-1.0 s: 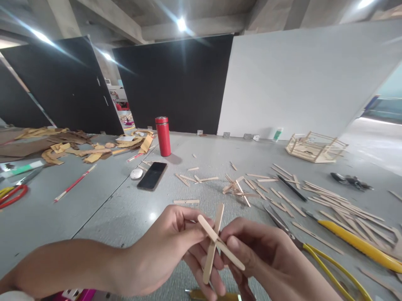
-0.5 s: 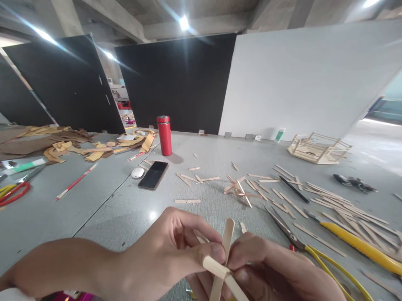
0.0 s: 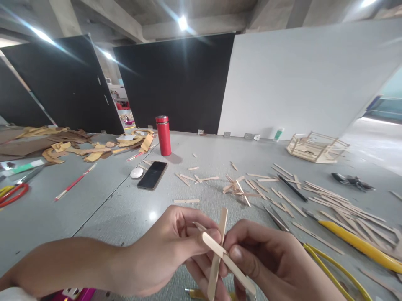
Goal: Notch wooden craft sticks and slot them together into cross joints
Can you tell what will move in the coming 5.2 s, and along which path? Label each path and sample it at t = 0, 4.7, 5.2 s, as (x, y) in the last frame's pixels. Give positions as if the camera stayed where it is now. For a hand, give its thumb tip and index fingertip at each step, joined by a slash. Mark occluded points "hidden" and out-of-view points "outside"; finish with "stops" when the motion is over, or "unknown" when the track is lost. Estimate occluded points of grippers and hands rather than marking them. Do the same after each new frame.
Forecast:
interlocked wooden craft stick cross: (220, 252) (222, 236) (229, 240)
left hand: (230, 239)/(225, 250) (221, 245)/(210, 201) (224, 244)/(230, 230)
right hand: (220, 240)/(224, 261) (220, 237)/(218, 251) (227, 236)/(231, 253)

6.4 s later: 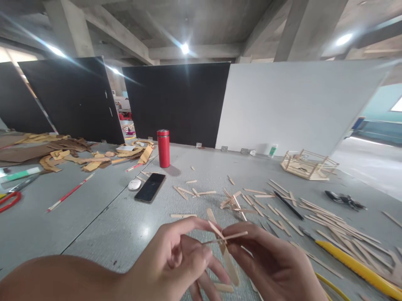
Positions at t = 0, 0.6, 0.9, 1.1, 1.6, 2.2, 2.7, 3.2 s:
interlocked wooden craft stick cross: (223, 241) (224, 247) (220, 247) (222, 250) (224, 257) (223, 259) (223, 258) (224, 263)
left hand: (218, 243)/(220, 233) (222, 253)/(228, 238) (212, 253)/(222, 242) (213, 258)/(222, 246) (217, 262)/(233, 255) (225, 274)/(232, 254) (223, 271)/(230, 258) (221, 271)/(236, 255)
right hand: (228, 245)/(222, 248) (226, 244)/(222, 247) (231, 251)/(223, 237) unknown

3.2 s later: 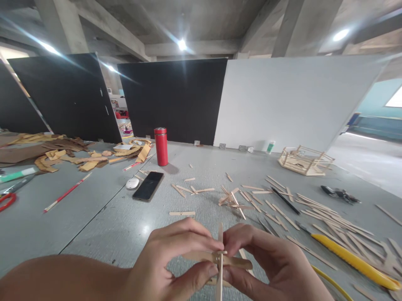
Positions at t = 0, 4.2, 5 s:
interlocked wooden craft stick cross: (220, 259) (222, 282) (223, 282)
left hand: (217, 267)/(232, 251) (229, 300)/outside (225, 274)/(216, 299)
right hand: (217, 259)/(225, 261) (248, 265)/(230, 249) (226, 276)/(230, 290)

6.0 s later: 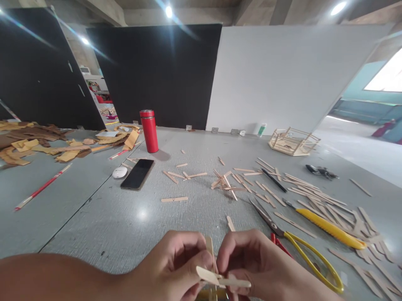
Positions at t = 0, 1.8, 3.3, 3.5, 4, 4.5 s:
interlocked wooden craft stick cross: (217, 278) (206, 276) (208, 279) (207, 271) (211, 264) (215, 248)
left hand: (221, 252)/(206, 275) (210, 241)/(201, 267) (216, 247)/(204, 270) (214, 245)/(205, 264) (214, 242)/(212, 261) (207, 254)/(211, 238)
right hand: (216, 281)/(223, 274) (210, 285)/(210, 285) (205, 286)/(211, 270) (204, 274)/(211, 268) (210, 253)/(212, 258) (217, 240)/(216, 250)

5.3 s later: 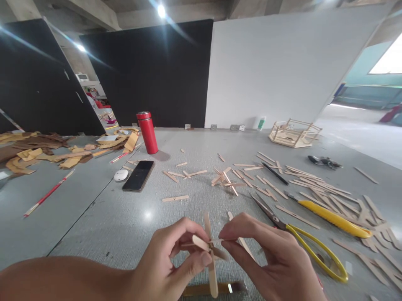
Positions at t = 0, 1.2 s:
interlocked wooden craft stick cross: (211, 248) (207, 233)
left hand: (213, 253)/(208, 248) (209, 232)/(212, 253)
right hand: (222, 238)/(223, 245) (224, 252)/(222, 225)

